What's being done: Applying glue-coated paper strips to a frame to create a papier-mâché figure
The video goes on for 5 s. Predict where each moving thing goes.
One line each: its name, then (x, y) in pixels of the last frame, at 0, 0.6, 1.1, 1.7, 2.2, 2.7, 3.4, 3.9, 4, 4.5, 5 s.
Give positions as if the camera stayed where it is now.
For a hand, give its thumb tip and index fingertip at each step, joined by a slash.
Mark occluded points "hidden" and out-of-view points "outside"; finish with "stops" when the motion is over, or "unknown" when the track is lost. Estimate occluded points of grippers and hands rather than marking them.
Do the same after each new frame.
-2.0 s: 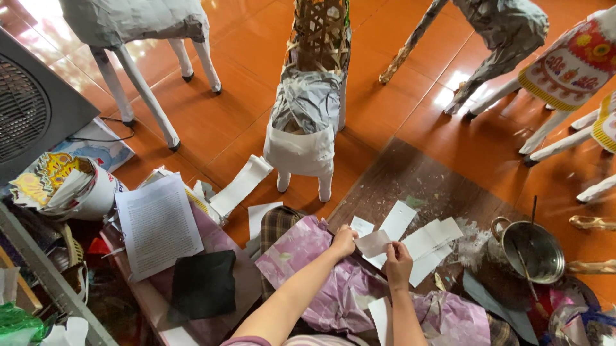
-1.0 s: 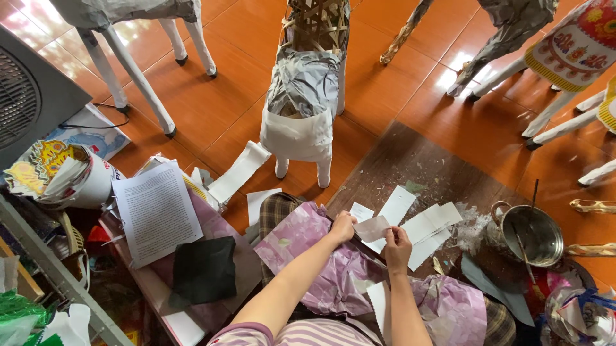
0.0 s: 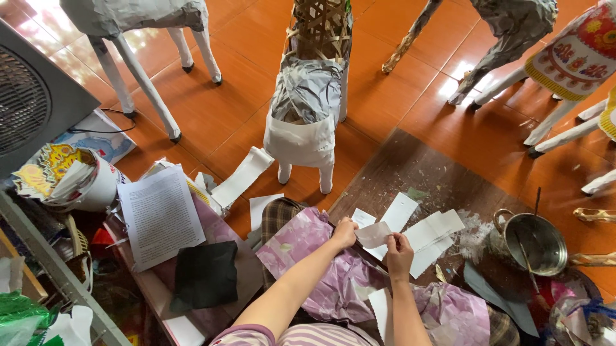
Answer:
glue-coated white paper strip: (372, 235) (372, 236) (374, 237) (374, 235) (375, 234) (373, 237) (393, 234) (404, 237) (404, 237) (401, 235) (386, 218)
left hand: (353, 230)/(362, 230) (354, 233)/(358, 232) (358, 237)/(361, 233) (356, 236)/(360, 232) (357, 235)/(361, 230) (357, 239)/(361, 231) (369, 235)/(365, 229) (361, 228)/(362, 223) (358, 227)/(362, 224) (360, 229)/(360, 224) (339, 214)/(338, 212)
right hand: (391, 235)/(389, 233) (390, 239)/(388, 235) (393, 241)/(391, 236) (393, 239)/(391, 235) (394, 238)/(392, 234) (386, 243)/(385, 237) (425, 243)/(426, 236) (439, 243)/(439, 241) (443, 245)/(441, 244) (443, 245)/(441, 243) (432, 233)/(436, 231)

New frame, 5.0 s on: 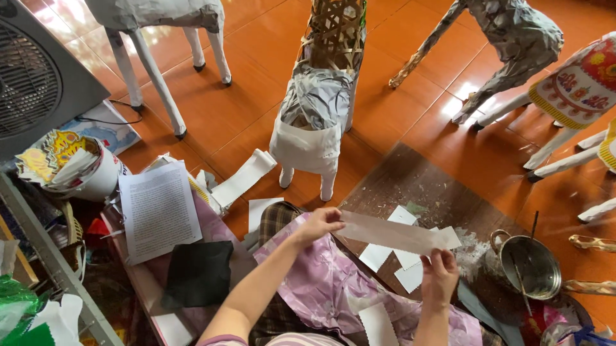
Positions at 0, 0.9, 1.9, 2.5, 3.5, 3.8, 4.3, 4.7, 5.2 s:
glue-coated white paper strip: (390, 234) (306, 158) (292, 112) (293, 119) (297, 120) (309, 132) stops
left hand: (344, 226)/(343, 224) (255, 163)/(256, 165) (250, 99)/(252, 98) (264, 111)/(261, 128) (258, 125)/(268, 112) (223, 147)/(237, 142) (346, 214)/(339, 211) (364, 246)/(372, 236) (312, 82)/(296, 65)
right hand: (435, 253)/(440, 251) (373, 166)/(373, 166) (346, 135)/(342, 148) (329, 137)/(328, 149) (324, 143)/(337, 123) (377, 188)/(377, 181) (548, 230)/(509, 212) (444, 242)/(437, 236) (384, 221)/(378, 216)

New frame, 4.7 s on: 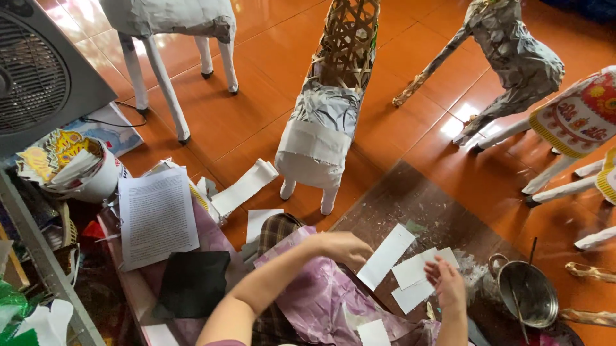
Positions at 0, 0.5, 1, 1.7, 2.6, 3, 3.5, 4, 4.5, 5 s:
partly papered woven bamboo horse frame: (325, 108) (325, 108) (330, 117) stops
left hand: (365, 260)/(373, 250) (324, 96)/(309, 79) (346, 95)/(307, 61) (343, 97)/(312, 65) (343, 99)/(314, 67) (344, 99)/(315, 70) stops
right hand: (443, 261)/(436, 254) (384, 236)/(379, 230) (322, 213)/(337, 186) (319, 202)/(322, 190) (318, 203)/(322, 190) stops

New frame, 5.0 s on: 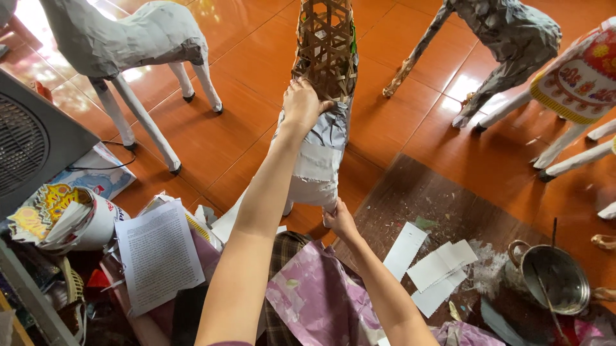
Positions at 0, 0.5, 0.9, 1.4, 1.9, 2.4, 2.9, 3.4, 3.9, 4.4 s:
partly papered woven bamboo horse frame: (324, 124) (318, 122) (314, 125) (312, 132) (310, 123) (317, 119) stops
left hand: (333, 105)/(300, 80) (275, 87)/(273, 85) (285, 215)/(280, 201) (293, 219)/(287, 202) (290, 219)/(282, 201) (311, 229)/(307, 231) (366, 252)/(368, 250) (368, 260)/(372, 260) stops
right hand: (320, 214)/(328, 200) (321, 214)/(332, 195) (316, 227)/(325, 207) (316, 226)/(323, 220) (323, 228)/(337, 205) (411, 263)/(411, 257) (415, 281)/(412, 278) (420, 284)/(417, 283) (424, 285)/(421, 285) (427, 285)/(424, 284)

